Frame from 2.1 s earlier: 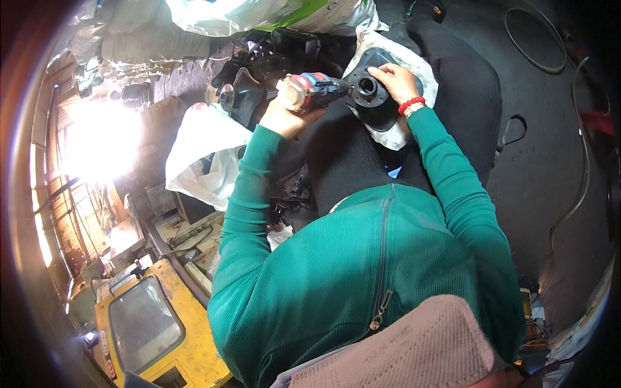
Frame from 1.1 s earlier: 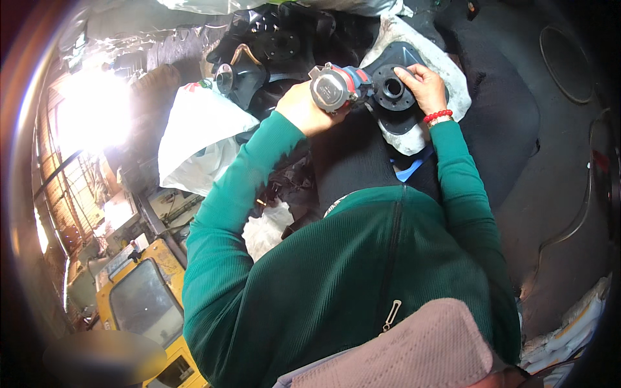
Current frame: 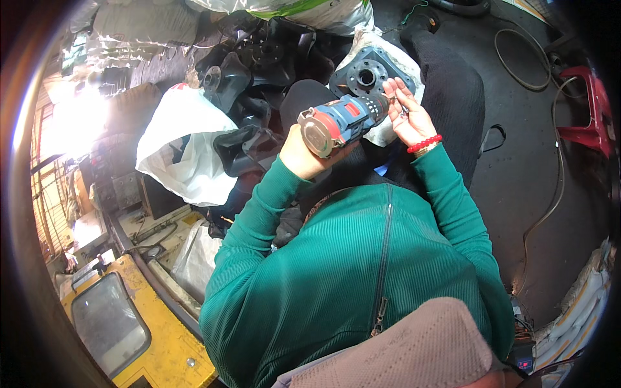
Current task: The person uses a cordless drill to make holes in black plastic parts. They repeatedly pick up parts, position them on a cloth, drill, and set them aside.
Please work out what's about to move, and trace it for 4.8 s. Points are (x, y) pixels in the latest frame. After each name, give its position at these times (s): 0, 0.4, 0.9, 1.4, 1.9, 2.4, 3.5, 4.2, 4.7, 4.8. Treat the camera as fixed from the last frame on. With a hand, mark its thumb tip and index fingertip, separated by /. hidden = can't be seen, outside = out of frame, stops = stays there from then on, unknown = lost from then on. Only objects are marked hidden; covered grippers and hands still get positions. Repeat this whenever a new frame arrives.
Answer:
blue and red cordless drill: (340, 121) (337, 124) (345, 145) (312, 119) (312, 88) (316, 78) (339, 67) (332, 101) (340, 115) (337, 110)
black plastic horn with flange: (370, 78) (370, 78) (370, 78) (370, 78) (366, 75) (366, 72) (377, 61) (368, 74) stops
handful of small screws: (401, 107) (400, 111) (394, 116) hidden hidden hidden hidden (408, 91) (399, 102) (399, 105)
left hand: (352, 148)/(343, 110) (348, 149)/(345, 120) (349, 170)/(346, 121) (321, 141)/(318, 117) (322, 111)/(314, 87) (326, 103)/(315, 78) (335, 78)/(331, 66) (338, 131)/(338, 103) (352, 140)/(346, 108) (350, 137)/(344, 108)
right hand: (399, 92)/(395, 80) (398, 93)/(395, 84) (388, 101)/(384, 93) (406, 95)/(396, 95) (375, 64)/(382, 76) (381, 66)/(382, 78) (377, 70)/(380, 82) (408, 82)/(403, 67) (399, 86)/(390, 75) (398, 86)/(386, 76)

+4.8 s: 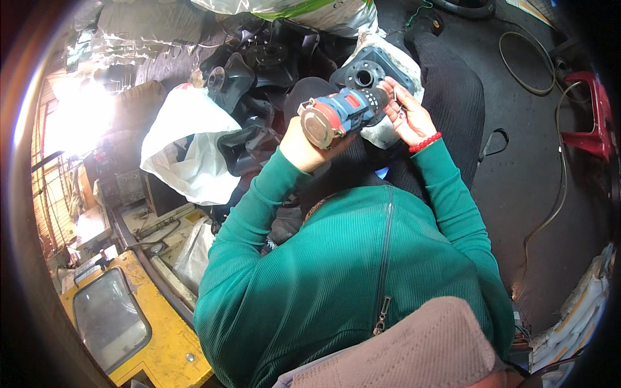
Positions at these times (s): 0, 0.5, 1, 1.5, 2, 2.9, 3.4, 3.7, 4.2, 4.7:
blue and red cordless drill: (338, 113) (336, 121) (341, 143) (316, 120) (325, 112) (330, 109) (340, 134) (340, 132) (321, 125) (334, 142)
handful of small screws: (400, 109) (395, 112) (379, 115) (371, 132) hidden hidden (400, 111) (399, 110) (389, 117) hidden
left hand: (350, 140)/(344, 112) (345, 147)/(340, 116) (335, 164)/(335, 123) (325, 139)/(316, 117) (322, 127)/(320, 104) (338, 131)/(335, 105) (346, 158)/(344, 131) (346, 158)/(343, 130) (332, 153)/(329, 123) (333, 161)/(336, 123)
right hand: (400, 89)/(388, 80) (397, 91)/(390, 89) (378, 93)/(358, 91) (370, 108)/(357, 108) (380, 87)/(377, 96) (391, 86)/(385, 89) (408, 96)/(392, 84) (408, 94)/(391, 84) (391, 99)/(383, 102) (382, 101)/(377, 107)

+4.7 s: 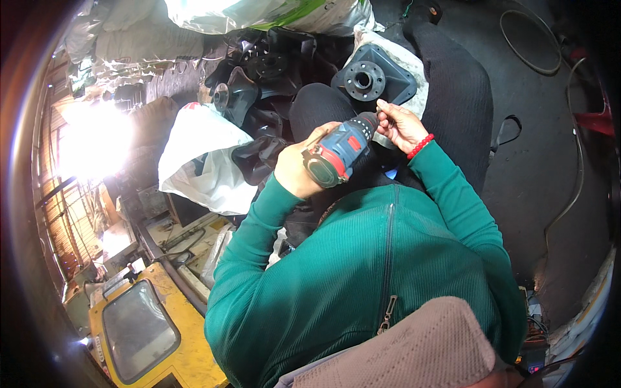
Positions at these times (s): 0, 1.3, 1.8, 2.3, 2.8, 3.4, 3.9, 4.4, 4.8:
blue and red cordless drill: (340, 149) (341, 98) (346, 113) (356, 132) (344, 184) (311, 189) stops
black plastic horn with flange: (372, 80) (375, 82) (373, 82) (369, 76) (279, 102) (265, 142) (262, 157) stops
black plastic horn: hidden hidden hidden hidden hidden hidden hidden (202, 191) (238, 137)
left hand: (338, 171)/(336, 133) (337, 111)/(335, 90) (336, 122)/(340, 105) (354, 153)/(347, 115) (336, 209)/(341, 179) (204, 138)/(200, 139) (214, 140)/(212, 144) (191, 205)/(191, 205) (217, 125)/(221, 117)
right hand: (383, 103)/(379, 109) (372, 98)/(372, 106) (374, 104)/(375, 110) (377, 86)/(378, 88) (321, 69)/(323, 68) (279, 113)/(283, 107) outside outside outside

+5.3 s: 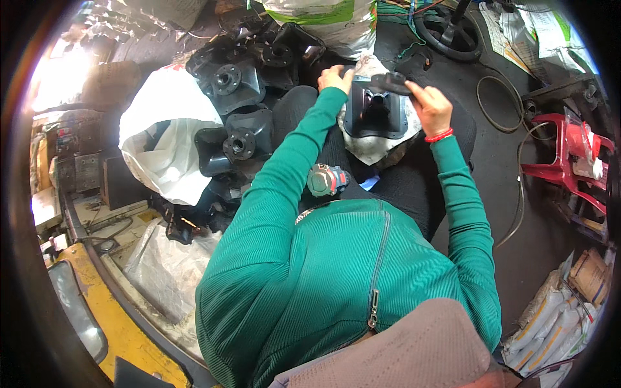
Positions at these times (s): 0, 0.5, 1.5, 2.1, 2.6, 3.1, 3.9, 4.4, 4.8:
blue and red cordless drill: (326, 180) (326, 180) (325, 173) (360, 153) (336, 141) (329, 145) (327, 99) (335, 84) (336, 76)
round black flange ring: (391, 84) (379, 101) (383, 101) (383, 101) (383, 101) (383, 101) (374, 105) (372, 98) (371, 98)
handful of small screws: hidden hidden (400, 129) (396, 128) (386, 129) hidden hidden hidden hidden
left hand: (354, 70)/(343, 69) (371, 99)/(363, 91) (318, 191)/(329, 161) (351, 173)/(364, 137) (336, 166)/(338, 136) (324, 175)/(336, 149) (325, 127)/(324, 101) (325, 111)/(328, 86) (325, 101)/(331, 77)
right hand: (413, 97)/(408, 83) (406, 119)/(402, 111) (411, 116)/(395, 101) (412, 114)/(391, 101) (397, 127)/(388, 120) (383, 147)/(373, 141) (388, 94)/(386, 102) stops

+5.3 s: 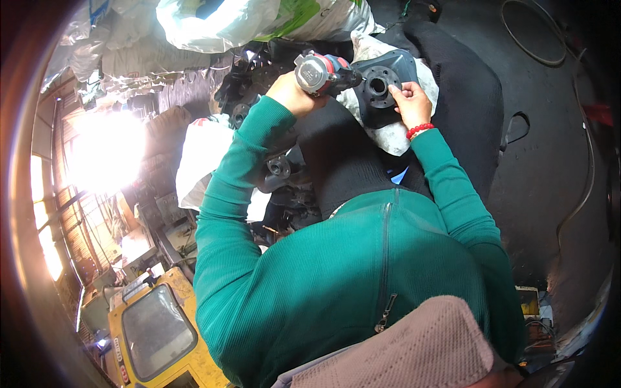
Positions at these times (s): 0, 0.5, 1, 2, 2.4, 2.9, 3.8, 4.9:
blue and red cordless drill: (323, 74) (332, 99) (335, 77) (348, 129) (346, 139) (327, 123) (334, 122) (334, 154)
left hand: (323, 101)/(322, 75) (327, 102)/(326, 89) (333, 103)/(325, 86) (344, 174)/(343, 141) (339, 179)/(342, 147) (324, 154)/(318, 125) (332, 135)/(328, 119) (330, 134)/(338, 99)
right hand: (389, 87)/(398, 90) (392, 94)/(400, 100) (390, 87)/(398, 91) (406, 124)/(402, 86) (403, 139)/(381, 105) (403, 63)/(406, 57) (389, 67)/(394, 73) (387, 72)/(391, 81)

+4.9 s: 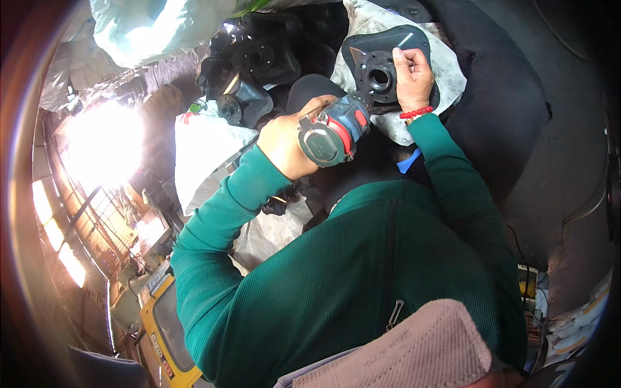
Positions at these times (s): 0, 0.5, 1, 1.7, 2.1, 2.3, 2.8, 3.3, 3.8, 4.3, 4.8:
blue and red cordless drill: (336, 129) (350, 125) (376, 152) (375, 107) (375, 107) (375, 107) (375, 107) (375, 107) (375, 107) (375, 107) (372, 117)
black plastic horn: (387, 71) (386, 74) (372, 79) (380, 91) stops
handful of small screws: hidden hidden hidden hidden hidden hidden hidden (295, 201) (353, 175) (351, 173) hidden
left hand: (327, 148)/(332, 104) (333, 148)/(332, 114) (347, 206)/(349, 178) (328, 215)/(322, 211) (333, 214)/(331, 212) (334, 209)/(333, 208) (332, 211)/(331, 213) (296, 209)/(293, 201) (356, 184)/(355, 169) (347, 182)/(343, 166) (337, 185)/(333, 158)
right hand: (394, 52)/(398, 61) (399, 56)/(403, 63) (403, 31)/(406, 34) (435, 9)/(435, 4) (437, 22)/(442, 15) (440, 25)/(442, 17) (436, 30)/(433, 21) (306, 214)/(278, 210) (359, 193)/(354, 179) (355, 181)/(353, 166) (401, 139)/(400, 129)

